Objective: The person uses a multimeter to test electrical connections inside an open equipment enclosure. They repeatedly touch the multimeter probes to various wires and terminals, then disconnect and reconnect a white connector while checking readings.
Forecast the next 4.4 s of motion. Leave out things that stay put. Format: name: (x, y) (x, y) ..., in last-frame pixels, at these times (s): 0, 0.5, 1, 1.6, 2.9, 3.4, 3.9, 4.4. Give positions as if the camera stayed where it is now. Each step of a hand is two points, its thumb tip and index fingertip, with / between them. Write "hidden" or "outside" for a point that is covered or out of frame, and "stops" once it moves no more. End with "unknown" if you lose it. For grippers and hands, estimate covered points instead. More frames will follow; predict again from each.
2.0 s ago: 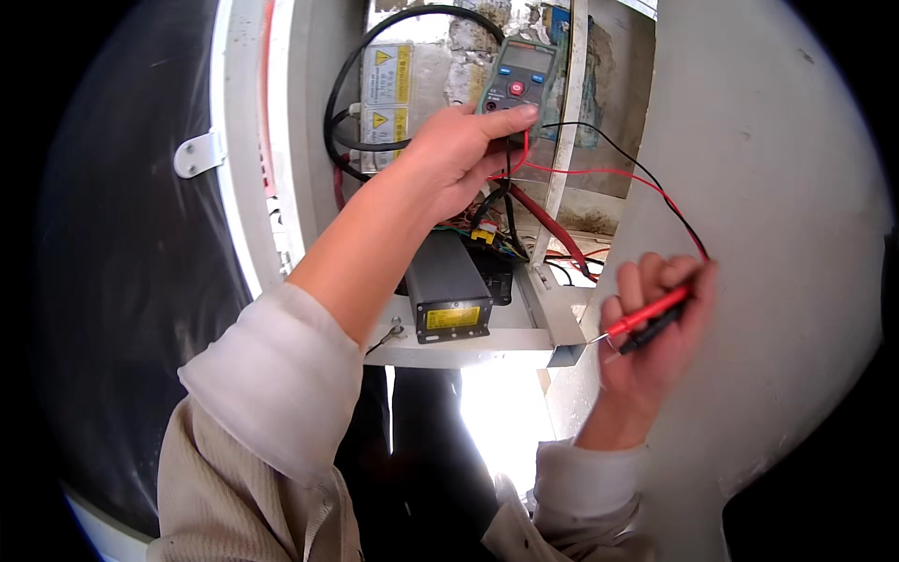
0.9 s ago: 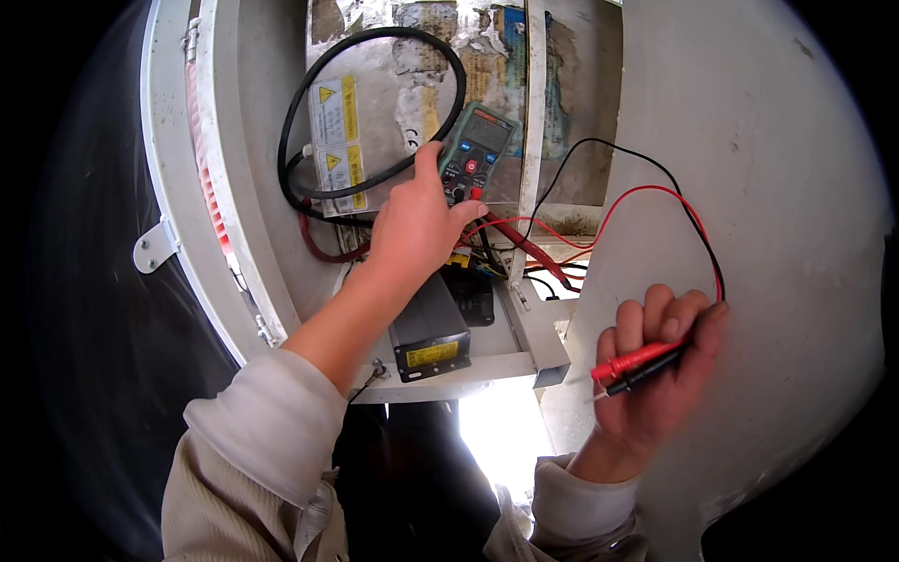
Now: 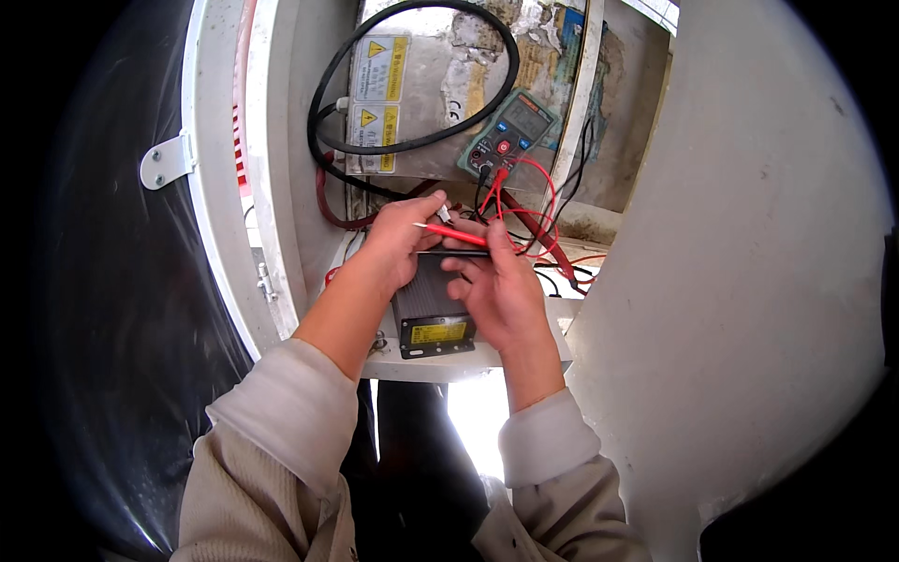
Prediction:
red test probe: (458, 235) (469, 250) (470, 246) (458, 229) (452, 254) (448, 248) (443, 240) (443, 240)
left hand: (442, 191)/(448, 205) (435, 196)/(437, 204) (439, 198)/(439, 206) (447, 209)/(442, 188) (445, 214)/(445, 197) stops
right hand: (502, 221)/(460, 225) (466, 254)/(461, 237) (466, 250)/(463, 233) (459, 261)/(459, 232) (470, 265)/(476, 237) (444, 258)/(443, 244) stops

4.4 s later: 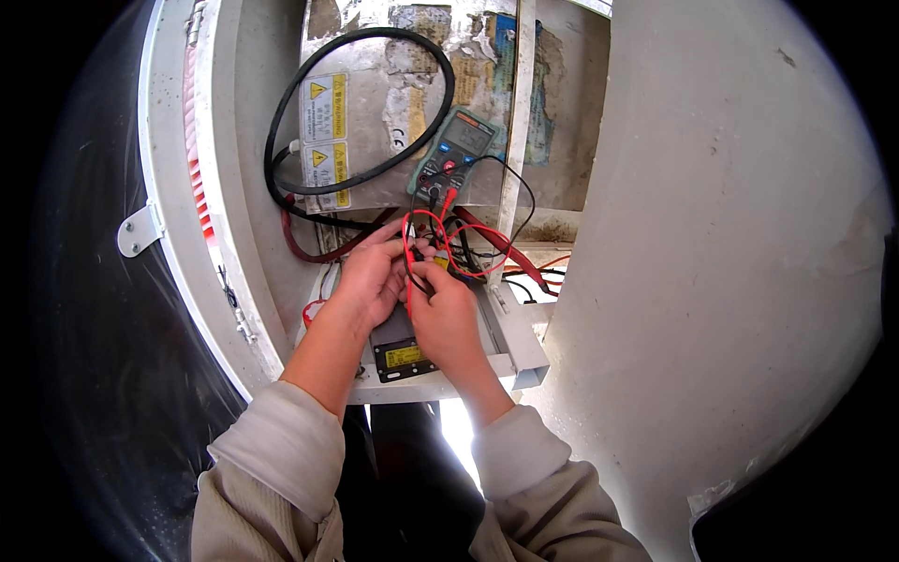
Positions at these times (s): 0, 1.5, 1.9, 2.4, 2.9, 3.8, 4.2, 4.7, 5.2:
red test probe: (410, 264) (403, 268) (404, 267) (402, 268) (401, 267) (383, 257) (381, 262) (389, 255) (398, 277)
black test probe: (419, 263) (413, 264) (414, 263) (412, 262) (411, 262) (390, 256) (392, 255) (398, 252) (408, 255)
white wire connector: (410, 230) (405, 236) (407, 235) (405, 236) (404, 235) (385, 230) (387, 230) (395, 227) (400, 226)
left hand: (406, 239)/(412, 221) (397, 239)/(413, 243) (394, 237)/(411, 239) (394, 238)/(414, 241) (392, 240)/(409, 243) (380, 228)/(387, 233) (381, 228)/(390, 234) (388, 233)/(405, 238) (397, 236)/(408, 232)
right hand: (414, 281)/(412, 270) (405, 287)/(405, 272) (405, 287)/(405, 272) (404, 287)/(404, 272) (399, 288)/(401, 274) (376, 288)/(378, 279) (381, 290)/(382, 280) (380, 288)/(386, 273) (393, 291)/(396, 269)

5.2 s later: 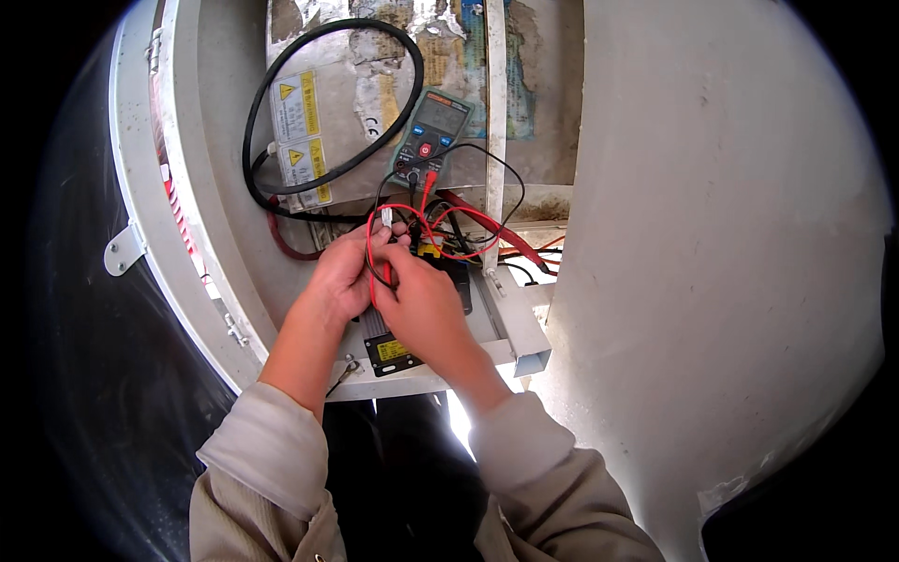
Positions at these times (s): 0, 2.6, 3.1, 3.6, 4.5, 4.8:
black test probe: (393, 244) (414, 266) (412, 270) stops
left hand: (384, 227)/(395, 221) (394, 236)/(403, 227) (398, 237)/(405, 226) stops

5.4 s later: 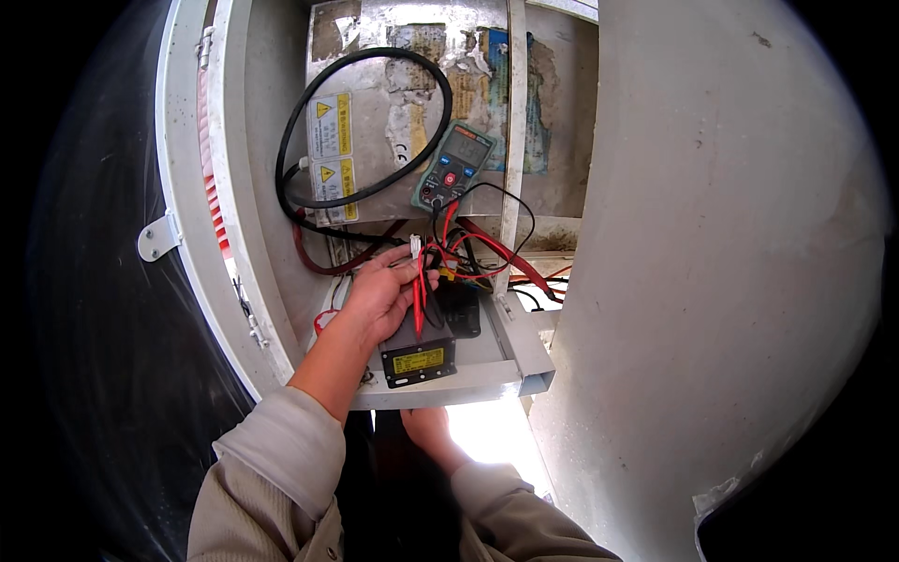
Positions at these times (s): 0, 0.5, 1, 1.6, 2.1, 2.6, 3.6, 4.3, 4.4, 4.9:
red test probe: (418, 297) (418, 297) (421, 292) (421, 292) (418, 295) (423, 291) (403, 285) stops
black test probe: (429, 296) (429, 296) (431, 286) (432, 286) (429, 291) (439, 292) (414, 281) stops
right hand: (401, 399)/(406, 390) (378, 444)/(380, 433) (351, 416)/(360, 402) (352, 391)/(358, 377) (354, 408)/(355, 383) (462, 283)/(456, 289) (409, 291)/(420, 301) (403, 293)/(415, 305) stops

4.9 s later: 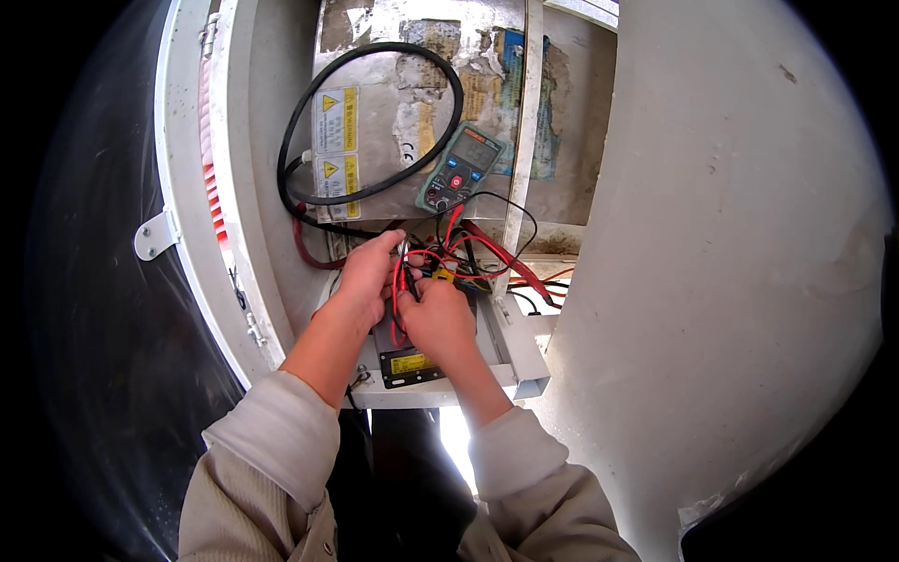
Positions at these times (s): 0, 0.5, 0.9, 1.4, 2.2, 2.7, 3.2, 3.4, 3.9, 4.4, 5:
red test probe: (399, 287) (403, 290) (404, 289) (401, 290) (405, 290) (402, 291) (402, 290) (403, 291) (403, 289) (404, 290) (537, 340)
black test probe: (410, 282) (413, 282) (414, 284) (414, 283) (415, 283) (414, 282) (414, 283) (415, 284) (414, 282) (414, 281) (557, 330)
white wire connector: (403, 246) (402, 247) (404, 247) (403, 248) (406, 247) (404, 247) (403, 248) (406, 247) (404, 244) (405, 246) (432, 277)
left hand: (399, 232)/(405, 242) (400, 237)/(408, 243) (401, 237)/(410, 242) (399, 237)/(411, 245) (400, 237)/(410, 243) (399, 235)/(411, 246) (400, 236)/(410, 243) (401, 237)/(410, 244) (394, 234)/(410, 246) (400, 237)/(411, 246) (436, 290)/(425, 278)
right hand: (402, 293)/(412, 304) (411, 294)/(418, 300) (411, 293)/(419, 298) (410, 295)/(418, 301) (411, 294)/(420, 299) (410, 295)/(418, 295) (409, 296)/(418, 299) (410, 295)/(420, 298) (410, 292)/(419, 298) (409, 294)/(419, 301) (543, 336)/(532, 342)

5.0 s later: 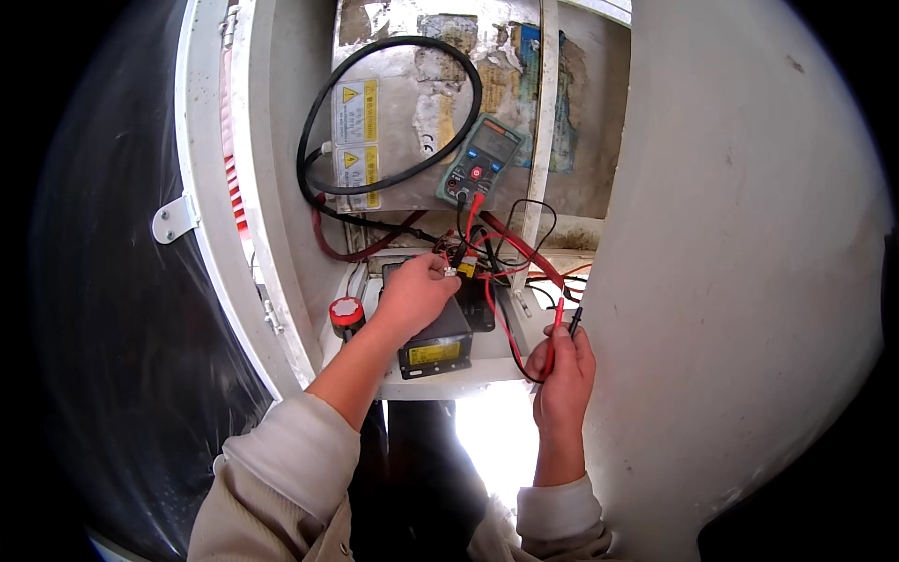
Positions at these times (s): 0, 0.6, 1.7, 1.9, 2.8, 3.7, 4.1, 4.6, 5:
red test probe: (555, 333) (571, 331) (562, 334) (482, 267) (507, 281) (497, 297) (495, 295) (501, 291) (504, 289)
black test probe: (575, 323) (583, 337) (557, 319) (471, 254) (500, 259) (492, 271) stops
white wire connector: (449, 270) (393, 240) (425, 216) (429, 212) hidden (453, 224) stops
left hand: (454, 282)/(443, 271) (405, 249)/(403, 237) (430, 216)/(430, 212) (438, 219)/(442, 215) (456, 215)/(462, 240) (450, 259)/(452, 252) (447, 262)/(452, 258) (446, 258)/(457, 243) (446, 256)/(458, 235)
right hand: (561, 328)/(549, 334) (567, 337)/(559, 343) (534, 312)/(528, 332) (462, 272)/(471, 274) (478, 292)/(479, 284) (474, 309)/(476, 298) (471, 304)/(472, 293) (474, 298)/(473, 295) (475, 296)/(473, 290)

